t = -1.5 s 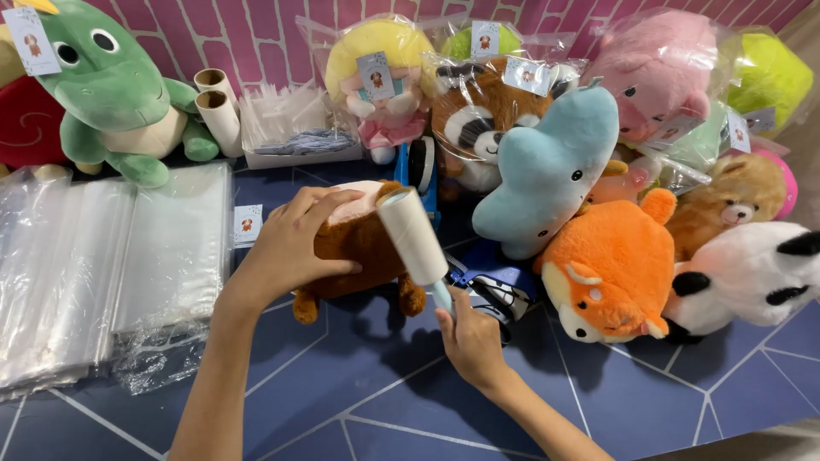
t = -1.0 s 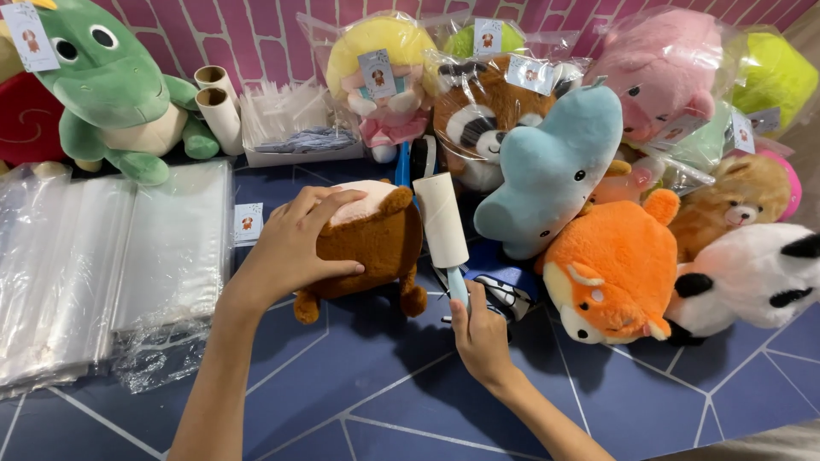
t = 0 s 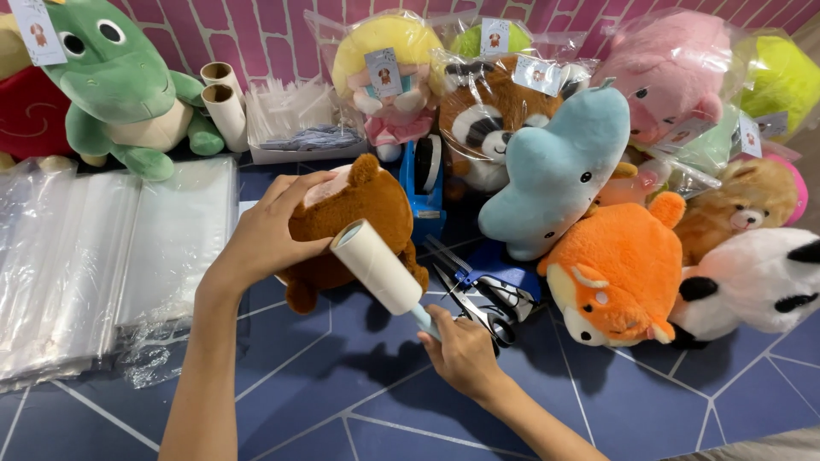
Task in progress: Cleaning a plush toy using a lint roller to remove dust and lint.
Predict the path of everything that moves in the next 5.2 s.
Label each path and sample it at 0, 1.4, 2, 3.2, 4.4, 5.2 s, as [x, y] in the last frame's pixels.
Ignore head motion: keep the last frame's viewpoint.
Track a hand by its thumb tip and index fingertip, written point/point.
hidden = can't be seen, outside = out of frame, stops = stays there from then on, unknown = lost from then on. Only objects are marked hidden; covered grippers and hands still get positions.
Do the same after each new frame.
brown monkey plush toy: [354, 224] [361, 221] [350, 217] [357, 214] [350, 227] [345, 238]
lint roller with light blue handle: [381, 270] [373, 276] [428, 231] [378, 269] [386, 261] [395, 271]
left hand: [341, 238]/[336, 179] [320, 200]/[340, 175] [318, 191]/[307, 191] [305, 216]/[325, 203] [310, 235]/[337, 225] [285, 231]/[297, 225]
right hand: [421, 333]/[429, 310] [420, 330]/[428, 309] [447, 304]/[456, 287] [421, 334]/[428, 315] [430, 322]/[439, 307] [434, 336]/[439, 314]

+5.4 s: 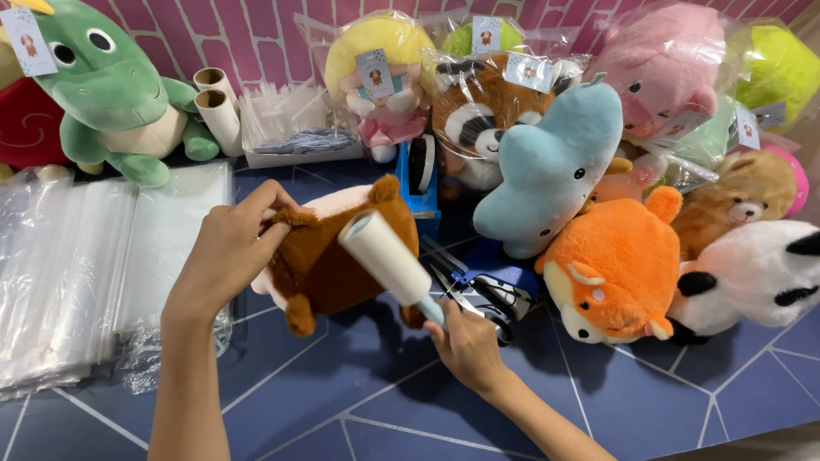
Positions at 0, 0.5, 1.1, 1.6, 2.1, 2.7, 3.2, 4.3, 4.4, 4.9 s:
brown monkey plush toy: [336, 250] [349, 236] [338, 240] [341, 231] [341, 239] [352, 247] [352, 258] stops
lint roller with light blue handle: [388, 262] [373, 277] [412, 240] [377, 269] [390, 258] [425, 232] [422, 234] [433, 230] [412, 248] [439, 227]
left hand: [274, 228]/[292, 222] [284, 225]/[295, 219] [282, 218]/[291, 212] [278, 216]/[288, 210] [285, 220]/[294, 213] [290, 239]/[305, 232] [298, 251]/[313, 240] stops
right hand: [428, 325]/[437, 305] [418, 337]/[425, 316] [436, 311]/[444, 305] [416, 330]/[425, 312] [426, 323]/[434, 311] [444, 307]/[447, 303] [452, 303]/[454, 307] [453, 304]/[453, 300] [445, 319]/[445, 308] [457, 297]/[458, 301]

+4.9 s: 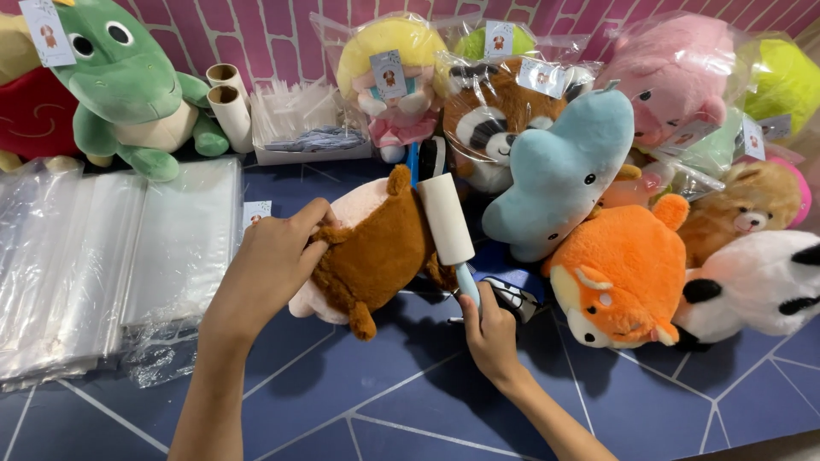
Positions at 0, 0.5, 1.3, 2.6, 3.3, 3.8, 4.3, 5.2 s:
brown monkey plush toy: [366, 251] [367, 251] [371, 267] [381, 251] [361, 242] [352, 240] stops
lint roller with light blue handle: [448, 227] [442, 229] [405, 254] [391, 278] [440, 229] [425, 237] [414, 246] [401, 257]
left hand: [313, 249]/[325, 239] [324, 225]/[336, 232] [341, 216]/[340, 256] [337, 249]/[346, 243] [300, 234]/[306, 226] [296, 229]/[303, 221] [294, 227]/[303, 218] [311, 224]/[314, 216]
right hand: [465, 297]/[466, 300] [464, 302]/[464, 298] [451, 318]/[455, 297] [446, 333]/[447, 312] [460, 303]/[463, 301] [452, 312]/[453, 302] [444, 316]/[451, 303] [449, 320]/[446, 309]

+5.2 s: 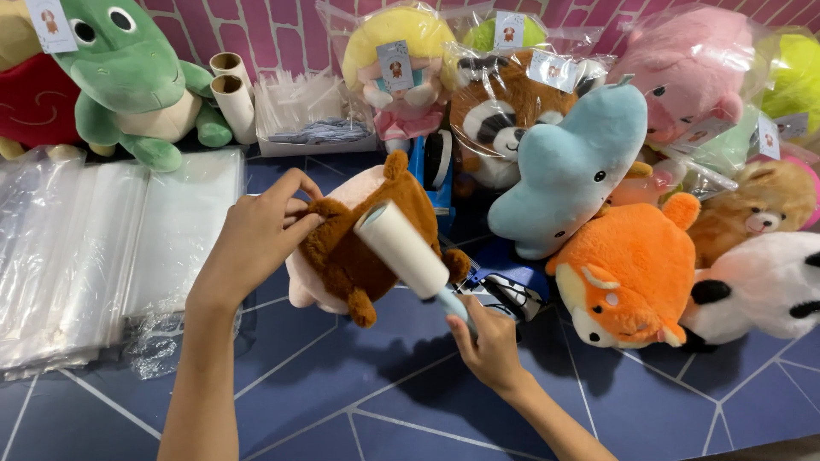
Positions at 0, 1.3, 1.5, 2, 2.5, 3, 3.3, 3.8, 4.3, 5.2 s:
brown monkey plush toy: [356, 237] [364, 230] [363, 229] [362, 216] [356, 220] [354, 221] [351, 222] [353, 245] [355, 246] [363, 232]
lint roller with light blue handle: [405, 254] [402, 260] [438, 229] [444, 227] [443, 225] [441, 229] [411, 242] [419, 241] [408, 253] [384, 275]
left hand: [315, 219]/[318, 211] [337, 292]/[327, 220] [337, 274]/[330, 206] [347, 287]/[319, 152] [307, 245]/[300, 133] [311, 229]/[291, 186] [314, 232]/[306, 242] [315, 235]/[295, 247] [324, 244]/[316, 246] [325, 277]/[319, 241]
right hand: [453, 317]/[450, 306] [447, 327]/[448, 310] [457, 305]/[456, 306] [462, 302]/[457, 295] [463, 301]/[460, 299] [461, 304]/[456, 301] [444, 314]/[447, 304] [448, 316]/[451, 307] [443, 324]/[446, 313] [430, 339]/[433, 324]

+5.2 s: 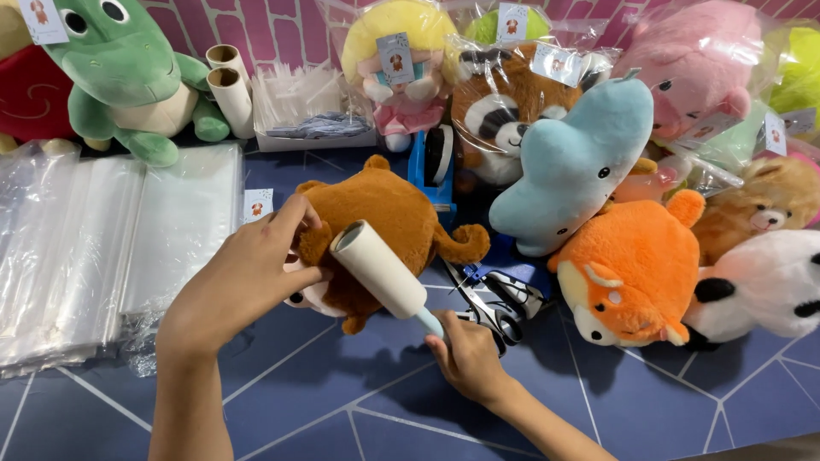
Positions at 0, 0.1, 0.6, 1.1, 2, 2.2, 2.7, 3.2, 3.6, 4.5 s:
lint roller with light blue handle: [383, 273] [410, 245] [411, 241] [404, 248] [375, 280] [414, 243] [372, 280] [357, 300] [391, 261] [426, 236]
left hand: [322, 277]/[317, 239] [315, 268]/[310, 234] [305, 265]/[299, 232] [320, 253]/[316, 224] [309, 254]/[299, 224] [315, 254]/[297, 221] [312, 253]/[296, 216] [312, 241]/[304, 221] [294, 221]/[303, 221] [292, 219]/[298, 222]
right hand: [430, 338]/[433, 322] [445, 316]/[446, 309] [445, 314]/[446, 306] [443, 319]/[445, 310] [428, 343]/[430, 321] [450, 315]/[451, 307] [422, 342]/[429, 322] [418, 353]/[421, 332] [432, 330]/[441, 319] [451, 315]/[450, 308]

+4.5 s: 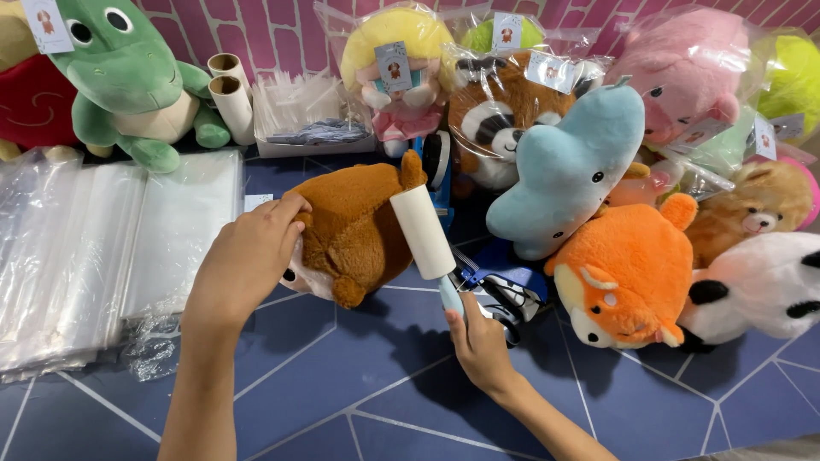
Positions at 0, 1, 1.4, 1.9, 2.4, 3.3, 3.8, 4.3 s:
brown monkey plush toy: [351, 230] [353, 229] [357, 217] [355, 219] [352, 214] [355, 205] [355, 212] [353, 215]
lint roller with light blue handle: [424, 238] [431, 233] [376, 277] [368, 286] [371, 277] [390, 258] [356, 285] [356, 295]
left hand: [293, 221]/[299, 225] [289, 224]/[297, 222] [296, 235]/[296, 232] [289, 251]/[292, 242] [322, 280]/[306, 251] [332, 254]/[331, 245] [290, 242]/[320, 231] [290, 243]/[320, 229]
right hand: [449, 316]/[448, 309] [456, 308]/[455, 302] [428, 342]/[432, 325] [421, 345]/[427, 325] [420, 338]/[429, 320] [431, 322]/[439, 307] [416, 338]/[422, 320] [419, 345]/[423, 325]

